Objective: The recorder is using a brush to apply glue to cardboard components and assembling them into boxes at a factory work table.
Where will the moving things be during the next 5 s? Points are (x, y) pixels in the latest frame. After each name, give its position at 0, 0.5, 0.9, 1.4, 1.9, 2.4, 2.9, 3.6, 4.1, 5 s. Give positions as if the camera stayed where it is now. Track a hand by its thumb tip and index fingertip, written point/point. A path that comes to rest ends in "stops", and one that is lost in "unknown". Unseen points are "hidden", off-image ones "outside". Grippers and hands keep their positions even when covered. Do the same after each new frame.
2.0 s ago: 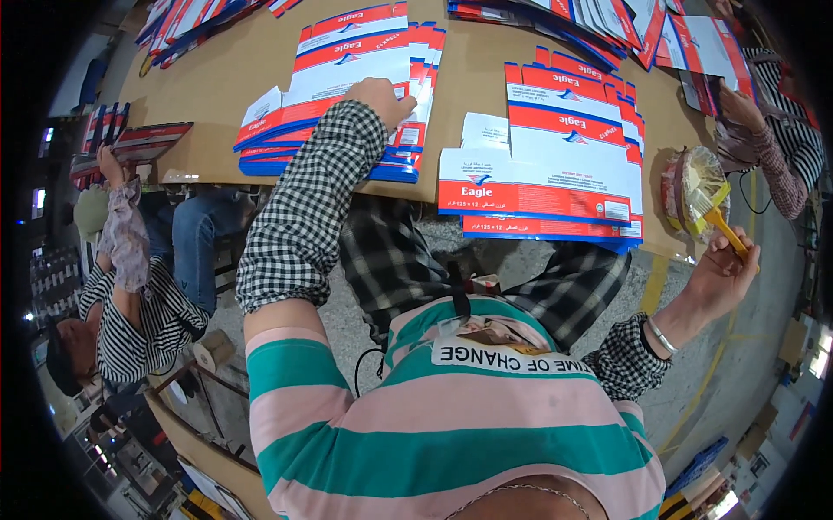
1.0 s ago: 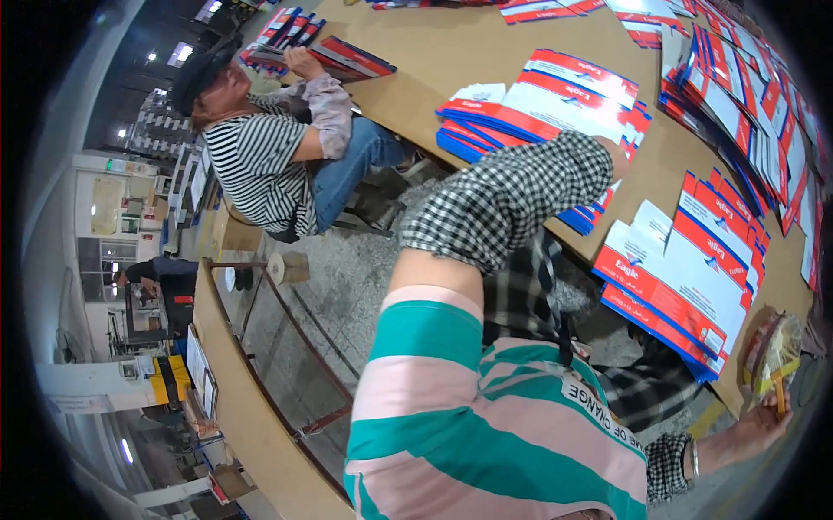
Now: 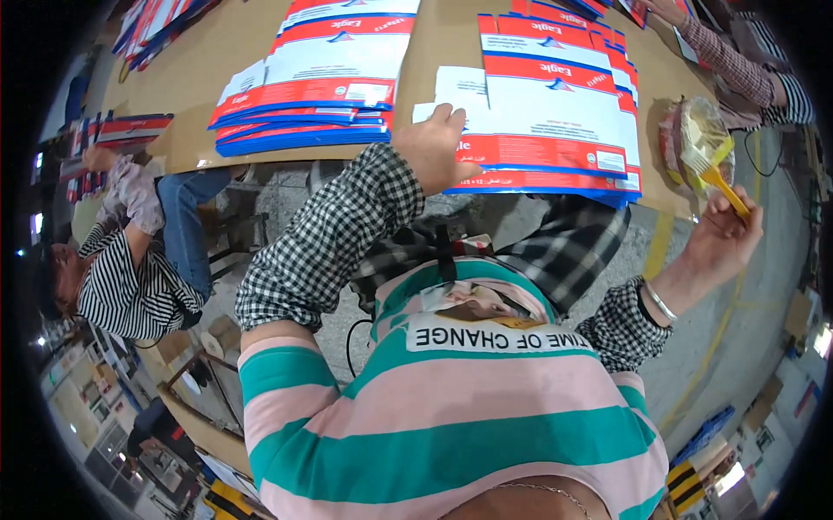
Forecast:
yellow glue brush: (721, 186) (647, 152) (601, 130) (555, 109) (540, 104) (540, 112) (534, 116) (538, 105) stops
flat red and white Eagle carton: (549, 112) (554, 96) (552, 87) (562, 87) (553, 90) stops
left hand: (471, 165)/(461, 115) (485, 158)/(465, 90) (468, 128)/(464, 105) (453, 137)/(457, 118) (449, 144)/(454, 123) stops
right hand: (760, 218)/(746, 199) (701, 162)/(678, 151) (652, 125)/(630, 124) (593, 93)/(575, 98) (567, 81)/(552, 89) (566, 94)/(552, 101) (562, 101)/(550, 106) (558, 100)/(548, 104) stops

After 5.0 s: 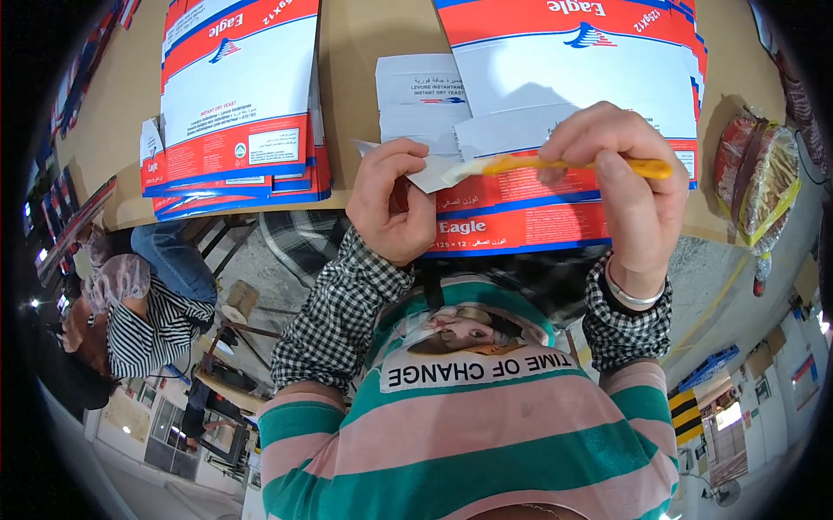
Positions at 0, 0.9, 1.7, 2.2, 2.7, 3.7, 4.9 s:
yellow glue brush: (547, 164) (552, 153) (567, 139) (556, 130) (553, 139) (551, 143) (554, 147)
right hand: (585, 161)/(565, 162) (584, 144)/(563, 147) (603, 111)/(581, 118) (590, 128)/(571, 109) (576, 138)/(562, 125) (571, 150)/(558, 143) (574, 153)/(559, 145)

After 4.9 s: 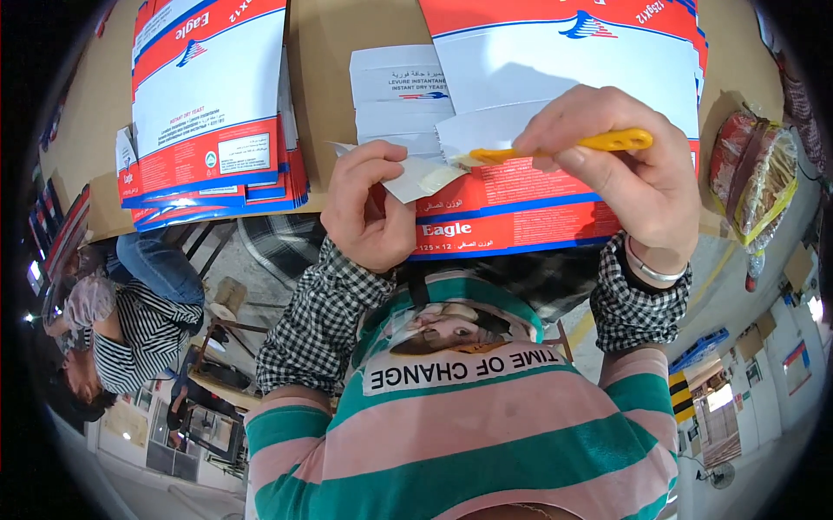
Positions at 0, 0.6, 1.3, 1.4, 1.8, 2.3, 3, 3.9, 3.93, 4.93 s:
yellow glue brush: (547, 148) (530, 139) (542, 142) (536, 137) (544, 138) (541, 138) (662, 161) (621, 167) (639, 178) (705, 266)
flat red and white Eagle carton: (564, 75) (565, 74) (564, 73) (564, 73) (564, 73) (568, 73) (562, 68) (559, 39) (561, 41) (520, 40)
left hand: (399, 180)/(394, 166) (400, 180)/(394, 163) (398, 180)/(395, 162) (397, 180)/(395, 162) (398, 179)/(395, 164) (402, 180)/(397, 160) (403, 164)/(402, 149) (410, 106)/(405, 92) (412, 103)/(406, 91) (351, 172)/(334, 154)
right hand: (569, 156)/(553, 146) (551, 142)/(530, 134) (565, 137)/(546, 124) (563, 138)/(543, 126) (571, 134)/(551, 122) (566, 136)/(545, 126) (723, 172)/(704, 137) (721, 192)/(706, 180) (726, 202)/(711, 189) (756, 291)/(743, 285)

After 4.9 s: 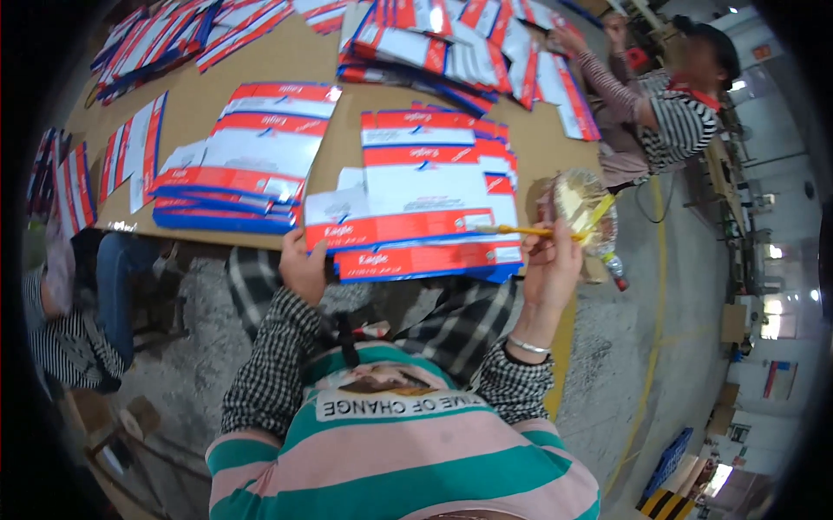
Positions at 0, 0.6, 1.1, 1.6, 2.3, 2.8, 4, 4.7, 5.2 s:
yellow glue brush: (523, 231) (571, 219) (566, 221) (555, 228) (561, 237) (601, 241) (595, 206) (618, 218) (444, 207)
flat red and white Eagle carton: (419, 191) (313, 137) (273, 146) (267, 127) stops
flat red and white Eagle carton: (423, 260) (423, 260) (423, 260) (452, 218) (439, 197) (450, 210) (441, 208) (441, 197) (437, 193)
left hand: (320, 241)/(311, 233) (181, 173)/(188, 166) (163, 168)/(155, 176) (399, 266)/(399, 210) (375, 257)/(366, 197) (358, 222)/(356, 205) (352, 216)/(353, 194) (354, 206)/(351, 195) (349, 214)/(356, 204)
right hand: (565, 222)/(555, 226) (612, 224)/(595, 219) (608, 224)/(589, 216) (601, 228)/(590, 225) (598, 237)/(588, 235) (636, 248)/(627, 244) (614, 200)/(605, 202) (636, 218)/(626, 213) (477, 195)/(461, 197)

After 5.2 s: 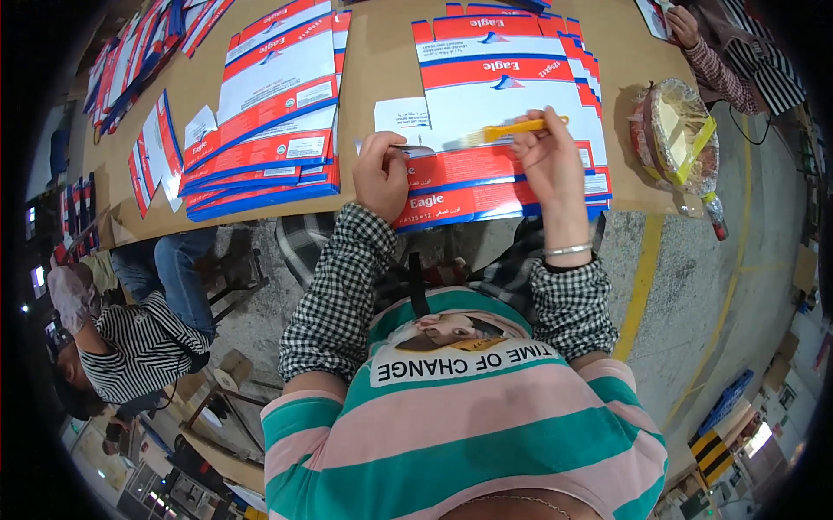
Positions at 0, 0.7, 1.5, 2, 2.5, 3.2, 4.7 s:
yellow glue brush: (513, 129) (479, 124) (472, 129) stops
left hand: (397, 152)/(402, 140) (386, 175)/(394, 154) stops
right hand: (553, 111)/(533, 115) (510, 96)/(491, 107) (498, 100)/(484, 110) (492, 107)/(477, 113) stops

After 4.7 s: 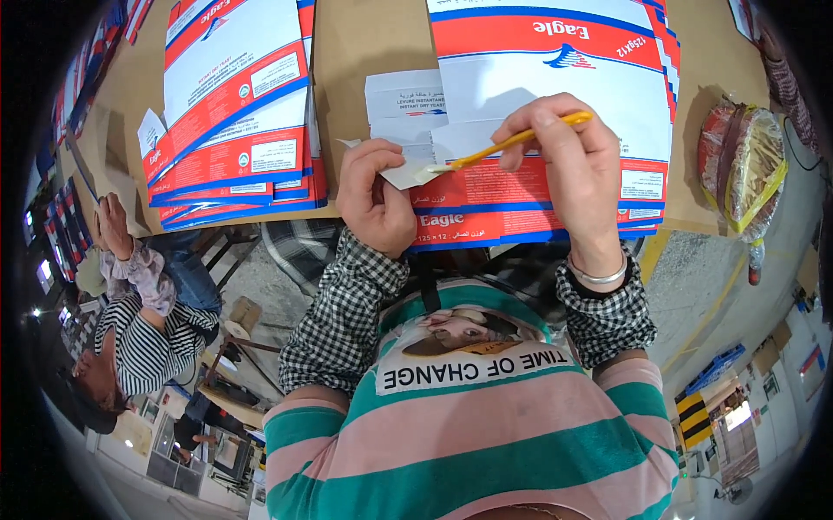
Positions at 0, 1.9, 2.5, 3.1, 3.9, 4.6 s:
yellow glue brush: (505, 143) (506, 129) (505, 118) (496, 121) (632, 147) (720, 262)
flat red and white Eagle carton: (549, 100) (549, 103) (550, 101) (547, 106) (546, 108) (528, 74)
left hand: (386, 174)/(395, 155) (394, 167)/(395, 158) (383, 175)/(396, 154) (386, 171)/(396, 154) (407, 144)/(406, 124) (419, 158)/(400, 127)
right hand: (544, 112)/(525, 115) (536, 100)/(515, 103) (519, 106)/(504, 106) (502, 116)/(488, 110) (698, 161)/(671, 134) (766, 304)/(751, 279)

